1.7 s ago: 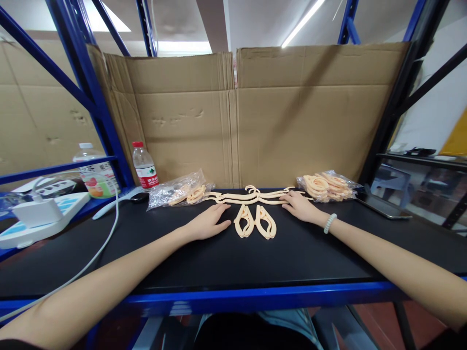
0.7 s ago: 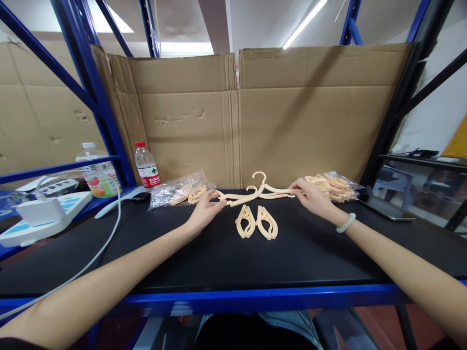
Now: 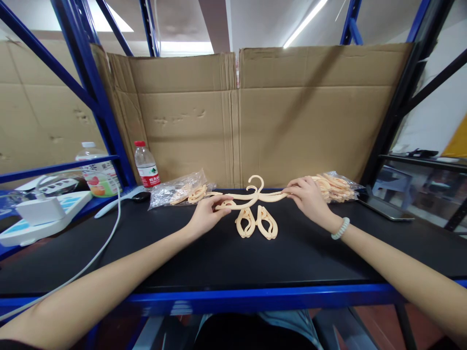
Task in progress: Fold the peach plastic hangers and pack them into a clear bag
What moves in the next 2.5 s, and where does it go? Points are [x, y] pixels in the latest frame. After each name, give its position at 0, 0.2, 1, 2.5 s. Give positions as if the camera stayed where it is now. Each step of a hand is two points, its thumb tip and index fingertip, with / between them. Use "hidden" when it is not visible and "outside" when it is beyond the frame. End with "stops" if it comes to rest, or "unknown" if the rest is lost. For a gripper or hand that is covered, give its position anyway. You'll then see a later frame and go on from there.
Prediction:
peach folding hanger: [257, 196] [256, 196] [252, 193] [254, 219]
left hand: [231, 210]/[233, 200] [232, 210]/[234, 201] [227, 200]/[223, 192] [245, 211]/[243, 206]
right hand: [287, 193]/[282, 194] [291, 192]/[284, 192] [284, 199]/[282, 191] [264, 222]/[252, 211]

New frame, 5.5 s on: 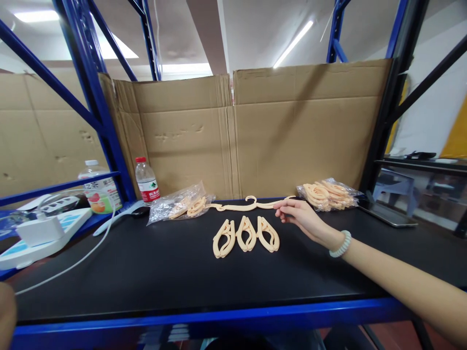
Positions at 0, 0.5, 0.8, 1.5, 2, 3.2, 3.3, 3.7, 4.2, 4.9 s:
right hand: [280, 210]/[274, 210] [280, 209]/[275, 208] [286, 199]/[282, 198] [282, 210]/[279, 210] [284, 211]/[282, 210] [281, 204]/[281, 206] [279, 205]/[279, 207] [281, 202]/[280, 203] [284, 200]/[280, 201] [279, 205]/[276, 200]

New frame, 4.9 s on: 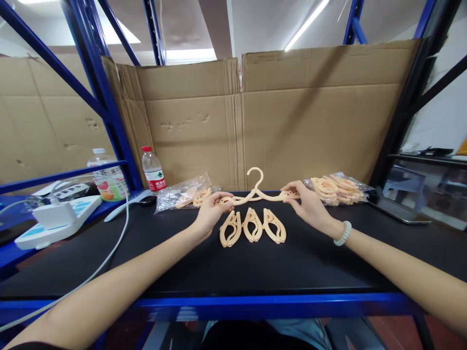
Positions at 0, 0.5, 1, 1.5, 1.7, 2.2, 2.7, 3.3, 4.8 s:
peach folding hanger: [231, 228] [231, 228] [231, 228] [231, 228] [231, 228] [231, 228] [235, 231] [241, 223] [250, 219]
peach folding hanger: [255, 192] [261, 212] [263, 220] [265, 230] [251, 219] [214, 228] [217, 226] [222, 223] [230, 220]
peach folding hanger: [252, 226] [252, 226] [252, 226] [252, 226] [252, 226] [252, 226] [255, 225] [261, 217] [266, 214]
peach folding hanger: [274, 227] [274, 227] [274, 227] [274, 227] [274, 227] [274, 227] [277, 221] [279, 215] [286, 217]
left hand: [235, 204]/[234, 197] [238, 198]/[234, 197] [256, 217]/[250, 215] [259, 219]/[256, 220] [245, 199]/[242, 206] [226, 215]/[212, 219] [241, 249]/[239, 215] [264, 265]/[256, 224] [233, 205]/[231, 197]
right hand: [286, 197]/[284, 192] [290, 188]/[286, 188] [271, 217]/[265, 218] [268, 228]/[260, 234] [274, 217]/[260, 211] [279, 200]/[270, 205] [266, 246]/[251, 224] [268, 250]/[254, 226] [290, 200]/[288, 202]

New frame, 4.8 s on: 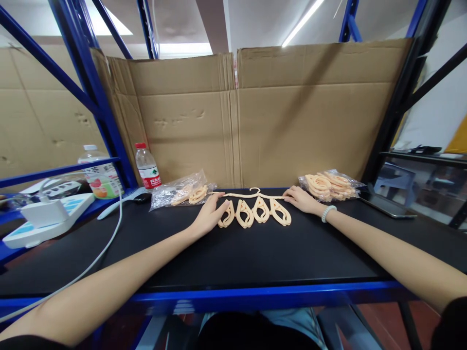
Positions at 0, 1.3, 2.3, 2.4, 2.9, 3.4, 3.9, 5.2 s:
peach folding hanger: [258, 195] [247, 190] [249, 185] [249, 185] [245, 186] [256, 192] [252, 214] [257, 229]
left hand: [228, 201]/[226, 194] [226, 196]/[208, 177] [233, 201]/[232, 197] [233, 201]/[231, 197] [232, 200]/[230, 197] [230, 199]/[227, 195] [244, 213]/[236, 213] [246, 214]/[245, 212]
right hand: [285, 197]/[283, 199] [286, 192]/[286, 193] [292, 185]/[284, 185] [291, 187]/[283, 187] [283, 193]/[276, 188] [293, 179]/[289, 176] [264, 214]/[253, 199] [261, 227]/[248, 220]

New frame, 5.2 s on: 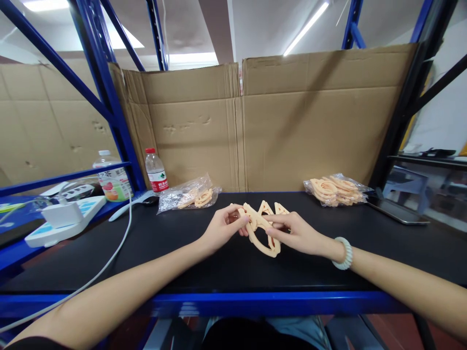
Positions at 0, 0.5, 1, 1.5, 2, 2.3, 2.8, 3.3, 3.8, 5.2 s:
peach folding hanger: [249, 219] [249, 219] [249, 219] [249, 219] [248, 216] [247, 208] [245, 200] stops
peach folding hanger: [229, 219] [229, 219] [229, 219] [229, 219] [228, 217] [229, 207] [229, 200] stops
peach folding hanger: [263, 233] [274, 242] [302, 213] [305, 217] [305, 216] [297, 208] [291, 200] stops
peach folding hanger: [265, 209] [265, 209] [265, 209] [265, 209] [265, 209] [263, 205] [260, 198] stops
peach folding hanger: [282, 212] [282, 212] [282, 212] [282, 212] [283, 214] [278, 206] [274, 198] stops
empty clear plastic bag: [184, 193] [184, 193] [184, 193] [184, 193] [184, 193] [184, 193] [184, 193] [181, 195] [193, 191] [273, 249]
left hand: [252, 218]/[251, 215] [263, 225]/[262, 221] [244, 215]/[245, 209] [249, 233]/[253, 219] [257, 247]/[257, 222] [255, 230]/[254, 212] [253, 216]/[251, 202] [213, 191]/[209, 181] [207, 186]/[209, 184] [261, 246]/[250, 220]
right hand: [266, 231]/[254, 224] [262, 229]/[256, 213] [297, 202]/[294, 198] [300, 204]/[302, 202] [269, 230]/[266, 214] [264, 217]/[262, 206] [259, 209]/[260, 197] [267, 212]/[265, 205] [270, 205]/[269, 205] [255, 248]/[247, 226]

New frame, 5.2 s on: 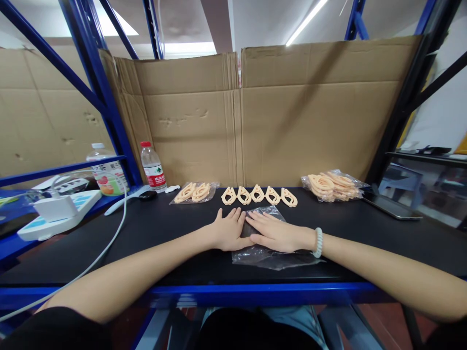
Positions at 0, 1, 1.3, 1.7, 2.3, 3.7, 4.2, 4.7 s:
peach folding hanger: [289, 198] [289, 198] [289, 198] [288, 198] [286, 197] [296, 211] [320, 260] [296, 255]
empty clear plastic bag: [269, 243] [267, 240] [267, 242] [261, 235] [262, 237] [266, 237] [267, 238] [261, 236]
left hand: [258, 240]/[247, 215] [268, 245]/[257, 211] [265, 244]/[254, 213] [256, 228]/[252, 203] [254, 246]/[257, 232] [251, 243]/[267, 237] [252, 243]/[267, 238] [258, 246]/[264, 239]
right hand: [251, 242]/[244, 220] [256, 236]/[250, 215] [258, 235]/[253, 215] [269, 204]/[261, 197] [276, 198]/[268, 194] [309, 217]/[300, 212] [354, 299]/[327, 279] [358, 322]/[332, 290]

